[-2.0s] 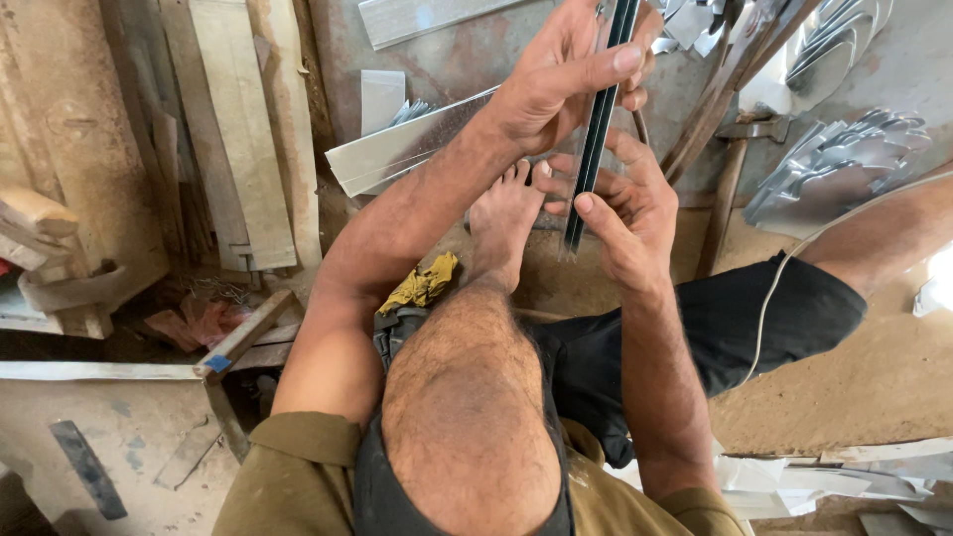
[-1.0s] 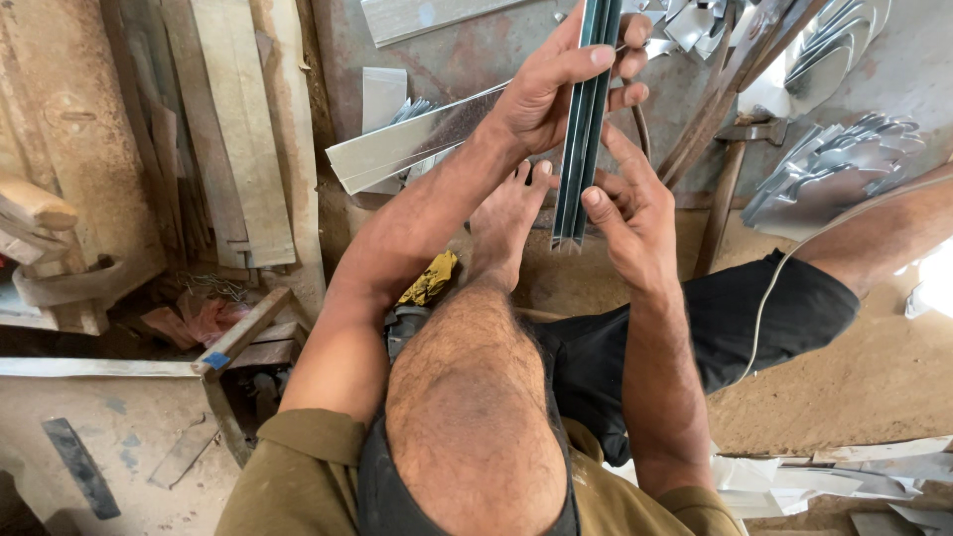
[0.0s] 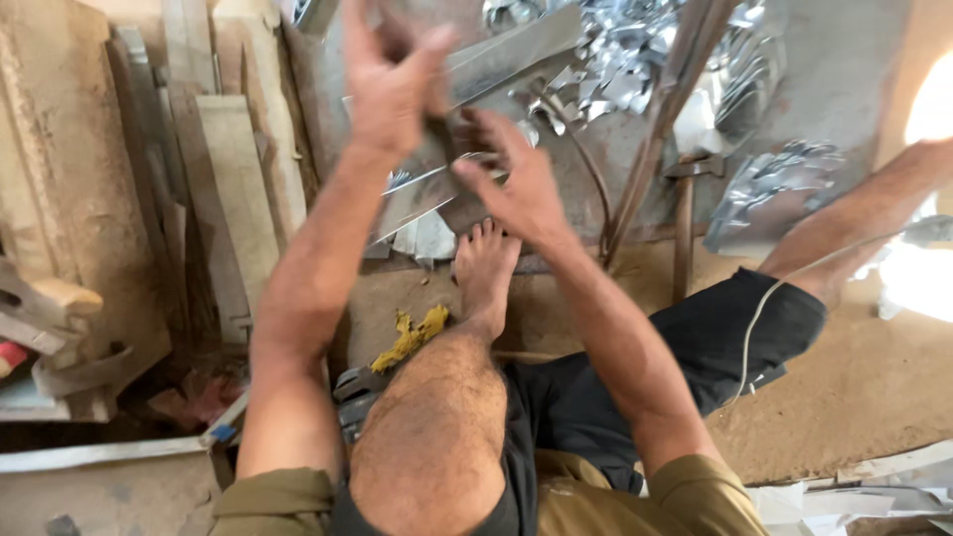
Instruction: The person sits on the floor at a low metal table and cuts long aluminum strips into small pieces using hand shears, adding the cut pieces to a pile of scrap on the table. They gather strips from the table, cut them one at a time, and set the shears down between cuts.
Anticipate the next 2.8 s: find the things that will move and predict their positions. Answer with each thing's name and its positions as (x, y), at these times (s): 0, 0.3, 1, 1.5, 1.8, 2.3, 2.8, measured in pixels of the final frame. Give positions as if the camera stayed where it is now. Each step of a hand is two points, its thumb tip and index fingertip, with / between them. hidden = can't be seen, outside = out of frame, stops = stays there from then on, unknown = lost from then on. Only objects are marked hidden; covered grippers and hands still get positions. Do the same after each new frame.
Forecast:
large rusty metal shears: (666, 104) (666, 104) (666, 104) (666, 104) (665, 118) (647, 163) (646, 167)
bunch of aluminum strips: (432, 104) (517, 133) (907, 265) (657, 21) (552, 122) (564, 136) (565, 139)
left hand: (441, 39)/outside (862, 53)/(920, 2) (801, 238)/outside (706, 12)/outside (590, 92)/(601, 16) (605, 108)/(622, 34) (609, 103)/(630, 28)
right hand: (471, 153)/(479, 125) (684, 87)/(698, 72) (633, 126)/(691, 94) (587, 215)/(673, 187) (578, 295)/(618, 277) (569, 332)/(561, 330) (577, 334)/(560, 331)

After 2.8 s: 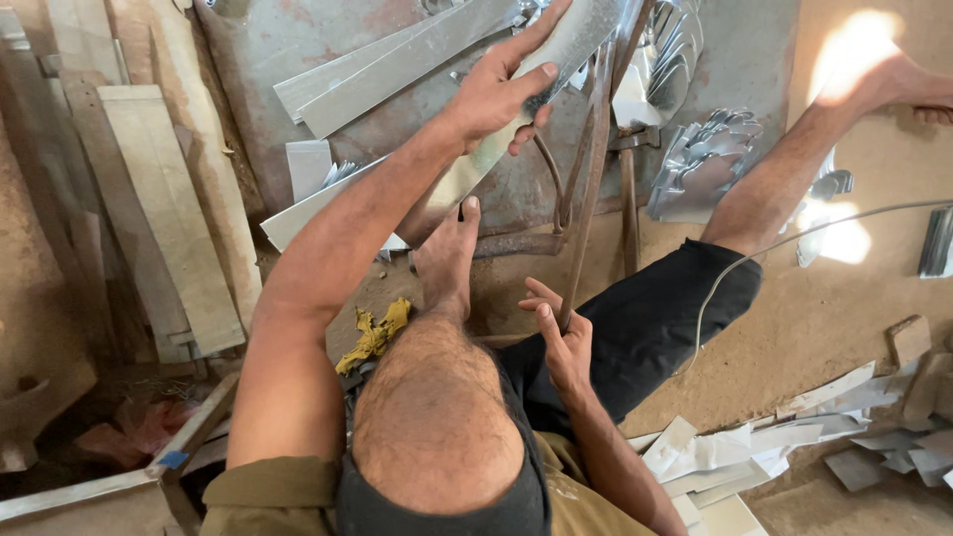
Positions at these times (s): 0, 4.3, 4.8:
bunch of aluminum strips: (514, 112) (398, 172) (398, 172)
left hand: (553, 73)/outside (440, 136)/(410, 85) unknown
right hand: (542, 306)/(525, 306) (538, 267)/(569, 240) (538, 265)/(569, 239)

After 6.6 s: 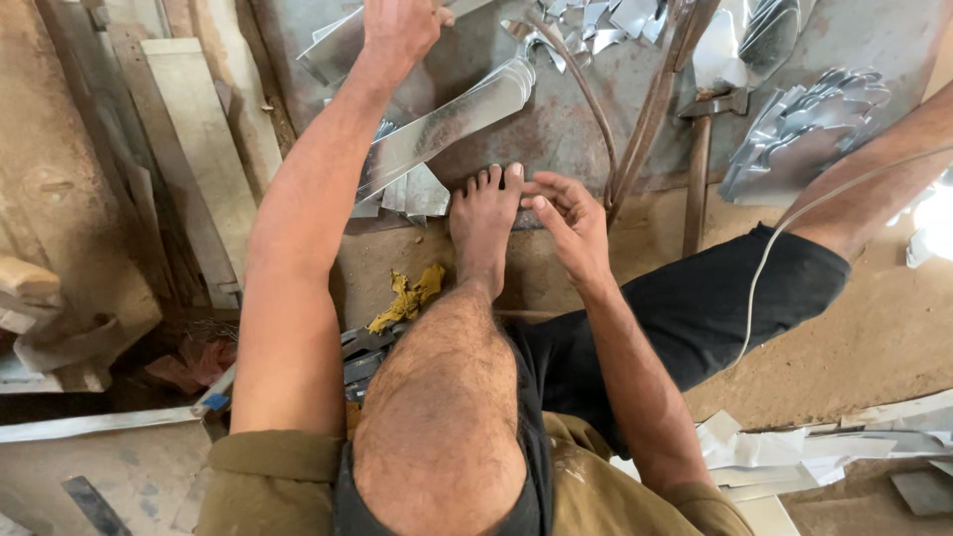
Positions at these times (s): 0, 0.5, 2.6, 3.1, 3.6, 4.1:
bunch of aluminum strips: (450, 59) (424, 31) outside (571, 65) (564, 69) (564, 44)
right hand: (536, 202)/(537, 174) (539, 196)/(544, 166) (587, 173)/(666, 134) (575, 282)/(569, 285) (582, 264)/(574, 258) (589, 257)/(576, 247)

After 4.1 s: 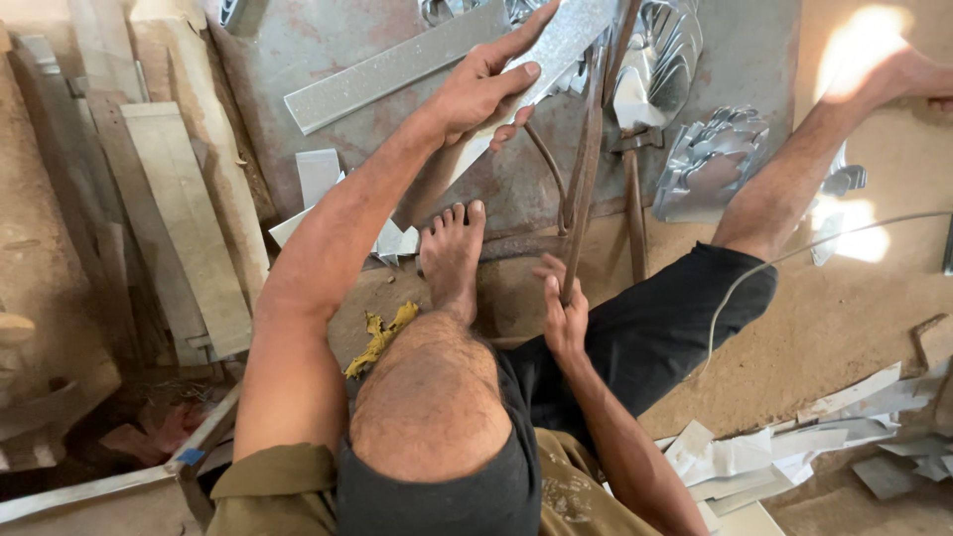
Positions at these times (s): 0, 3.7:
bunch of aluminum strips: (509, 97) (372, 175)
left hand: (535, 75)/(553, 8) (445, 156)/(431, 125)
right hand: (551, 281)/(538, 274) (542, 265)/(580, 237)

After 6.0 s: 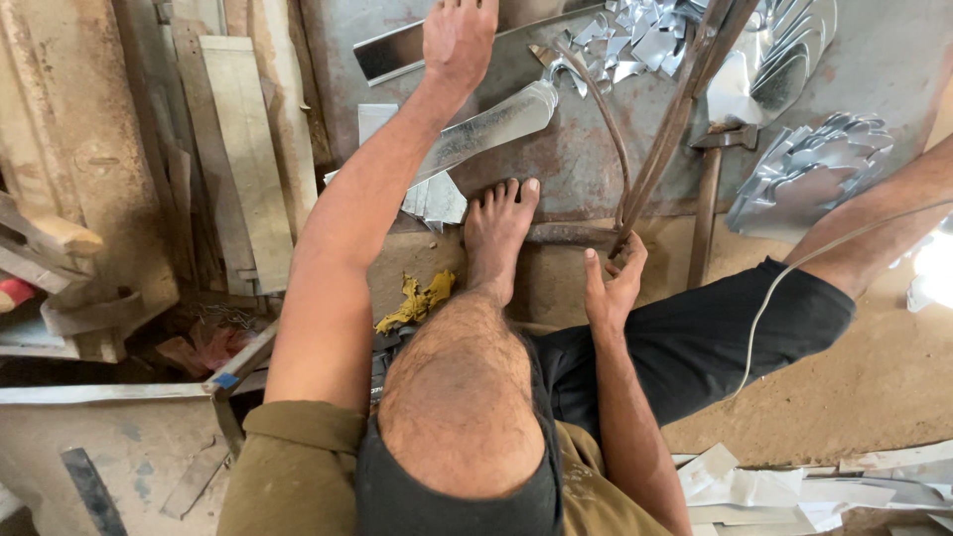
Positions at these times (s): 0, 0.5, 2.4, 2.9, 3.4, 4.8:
bunch of aluminum strips: hidden hidden (636, 132) (616, 128) (568, 101) hidden
right hand: (590, 252)/(627, 231) (590, 250)/(631, 229) (597, 227)/(601, 218) (582, 224)/(586, 213) (561, 193)/(589, 150) unknown

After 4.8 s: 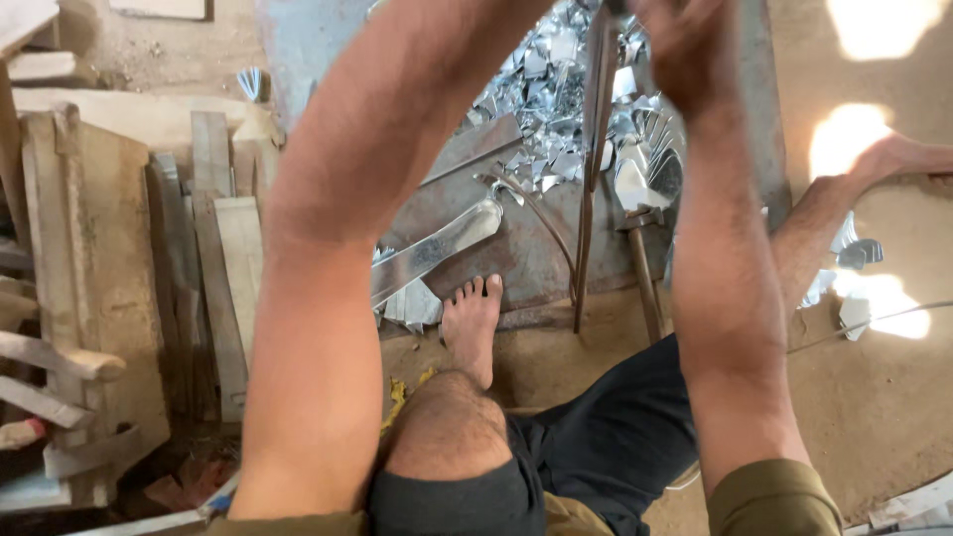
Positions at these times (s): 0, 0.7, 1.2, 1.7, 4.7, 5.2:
large rusty metal shears: (594, 149) (594, 149) (598, 200) (601, 206) (593, 218) (596, 214)
bunch of aluminum strips: hidden (485, 113) (526, 201) (526, 205) hidden hidden

